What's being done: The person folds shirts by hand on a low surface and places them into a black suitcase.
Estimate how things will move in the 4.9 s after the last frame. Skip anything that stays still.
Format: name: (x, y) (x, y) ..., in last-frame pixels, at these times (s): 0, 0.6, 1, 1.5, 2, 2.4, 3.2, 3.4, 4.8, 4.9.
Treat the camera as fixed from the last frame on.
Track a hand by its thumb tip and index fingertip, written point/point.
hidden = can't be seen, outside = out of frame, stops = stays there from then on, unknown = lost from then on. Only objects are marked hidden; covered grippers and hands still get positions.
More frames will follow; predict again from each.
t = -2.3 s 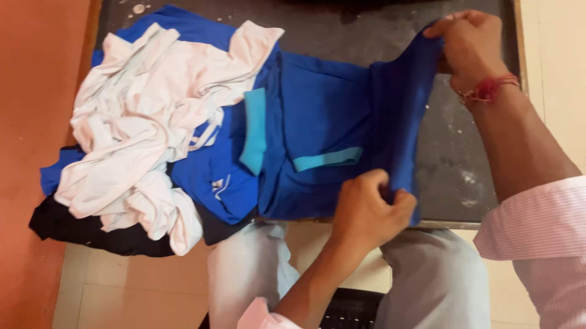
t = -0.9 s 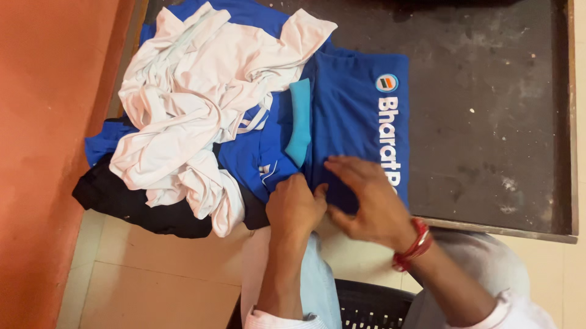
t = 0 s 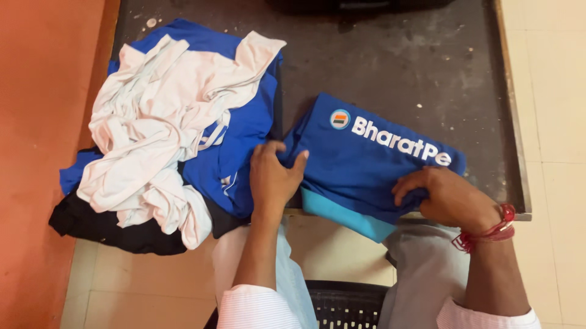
blue polo shirt with turquoise collar: (368, 166) (378, 167) (382, 165) (386, 166) (368, 173) (373, 164) (373, 153) (359, 156) (368, 146) (368, 146)
left hand: (304, 150)/(283, 146) (302, 159)/(294, 163) (302, 192)/(319, 160) (306, 180)/(318, 159) (291, 139)/(298, 149) (306, 142)/(304, 130) (280, 118)/(283, 127) (282, 124)/(282, 135) (341, 150)/(296, 111) (344, 150)/(296, 108)
right hand: (427, 203)/(398, 198) (460, 199)/(423, 187) (462, 201)/(429, 181) (465, 194)/(440, 173) (439, 147)/(424, 144) (439, 151)/(436, 138) (443, 134)/(440, 125) (422, 139)/(429, 130) (400, 137)/(434, 113) (403, 133)/(438, 111)

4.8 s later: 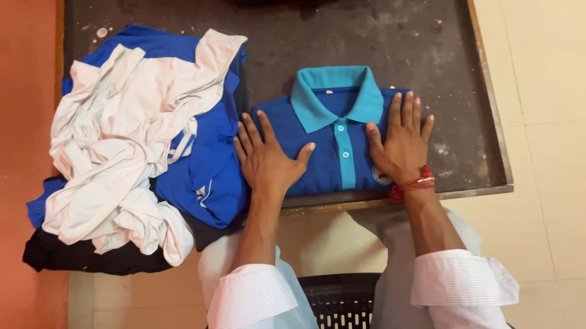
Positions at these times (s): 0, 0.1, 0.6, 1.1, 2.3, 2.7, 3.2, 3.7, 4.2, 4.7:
blue polo shirt with turquoise collar: (337, 139) (337, 139) (337, 139) (336, 149) (340, 147) (343, 158) (334, 180) (339, 183) (337, 201) (350, 114)
black suitcase: (288, 3) (288, 3) (288, 3) (288, 3) outside outside (346, 1) (351, 24) stops
left hand: (311, 147)/(259, 113) (313, 147)/(257, 111) (322, 158)/(283, 119) (286, 147)/(254, 139) (297, 159)/(306, 151) (295, 160)/(312, 156) (285, 175)/(296, 167) (284, 175)/(293, 164) (272, 196)/(285, 169) (266, 109)/(263, 94)
right hand: (370, 125)/(402, 96) (372, 121)/(405, 93) (358, 131)/(389, 100) (381, 134)/(415, 120) outside outside (378, 100)/(377, 95) (401, 140)/(418, 135) (401, 194)/(400, 190) (412, 111)/(422, 75)

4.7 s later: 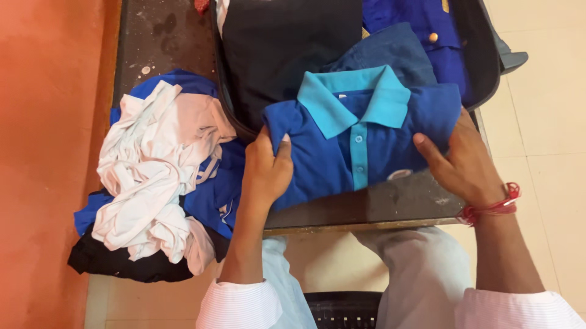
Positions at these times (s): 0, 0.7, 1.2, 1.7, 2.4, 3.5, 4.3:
blue polo shirt with turquoise collar: (359, 139) (398, 99) (381, 42) (384, 46) (378, 43) stops
left hand: (284, 134)/(282, 120) (304, 56)/(304, 39) (327, 25)/(311, 21) (326, 34)/(306, 28) (367, 55)/(346, 7) (363, 74)/(345, 2) (362, 60)/(328, 8)
right hand: (415, 137)/(423, 106) (510, 73)/(497, 69) (443, 34)/(473, 13) (440, 50)/(475, 15) (378, 62)/(408, 23) (368, 56)/(381, 26) (381, 42)/(398, 6)

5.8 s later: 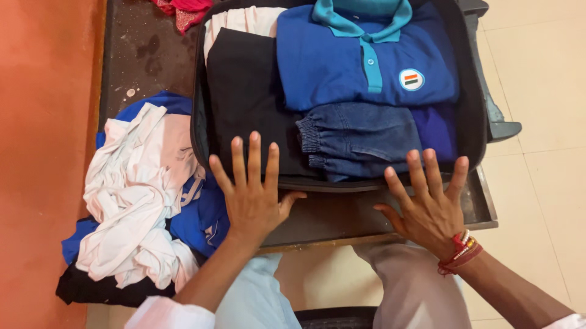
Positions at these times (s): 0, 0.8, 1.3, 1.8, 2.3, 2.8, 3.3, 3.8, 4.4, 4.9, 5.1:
black suitcase: (339, 91) outside (295, 50) stops
white long-sleeved garment: (137, 196) (137, 196) (137, 196) (142, 182) (255, 201) (370, 177) (380, 195) (346, 175) (378, 174) (362, 177) (372, 177)
left hand: (304, 197)/(276, 145) (296, 49)/outside (300, 172)/(287, 150) (157, 214)/(134, 204) (348, 238)/(327, 198) (379, 290)/(380, 258) (394, 328)/(392, 307) (303, 205)/(307, 168) (316, 210)/(322, 181) (372, 241)/(375, 223) (365, 237)/(368, 213)
right hand: (374, 205)/(386, 163) (357, 40)/outside (335, 160)/(336, 134) (312, 234)/(312, 207) (336, 223)/(332, 211) (470, 169)/(451, 146) (449, 184)/(442, 169) (383, 176)/(400, 178) (508, 185)/(499, 170) (408, 192)/(432, 165) (453, 180)/(474, 164)

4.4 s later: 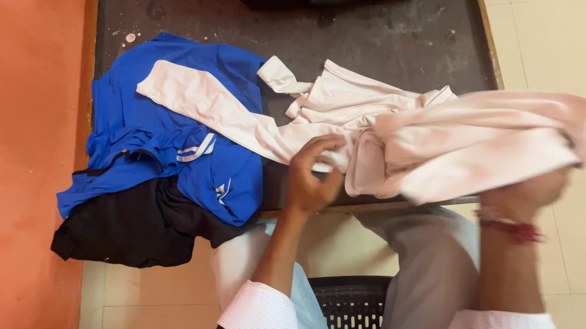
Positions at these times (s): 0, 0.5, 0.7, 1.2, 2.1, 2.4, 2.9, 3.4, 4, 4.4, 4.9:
white long-sleeved garment: (398, 137) (378, 144) (387, 144) (388, 137) (351, 148) (359, 134) (367, 134) (353, 134) (351, 138) (347, 137) (345, 135)
left hand: (339, 167)/(345, 140) (391, 203)/(394, 186) (383, 200)/(388, 175) (372, 122)/(386, 77) (387, 259)/(376, 237) (330, 152)/(313, 135) (328, 169)/(316, 171) (333, 152)/(324, 156) (335, 136)/(328, 140) (311, 118)/(308, 110) (345, 157)/(345, 147)
right hand: (532, 144)/(522, 132) (426, 157)/(452, 130) (471, 146)/(492, 131) (412, 206)/(452, 172) (407, 80)/(433, 31) (393, 129)/(415, 126) (417, 123)/(426, 119) (368, 138)/(371, 120) (371, 130)/(372, 131) (412, 106)/(416, 102) (356, 136)/(355, 124)

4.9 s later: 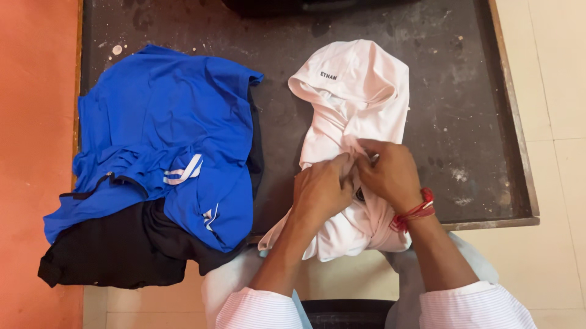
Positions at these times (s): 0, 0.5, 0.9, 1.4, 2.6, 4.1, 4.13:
white long-sleeved garment: (348, 146) (348, 143) (349, 142) (355, 146) (350, 132) (345, 143) (343, 142)
left hand: (346, 176)/(347, 165) (349, 183)/(330, 183) (348, 171)/(334, 178) (338, 124)/(335, 137) (312, 22)/(306, 16) (293, 204)/(282, 203) (291, 202)/(280, 201)
right hand: (359, 153)/(358, 138) (360, 148)/(353, 142) (350, 161)/(343, 152) (346, 164)/(343, 153) (380, 189)/(389, 167) (415, 202)/(423, 203) (417, 201)/(424, 205)

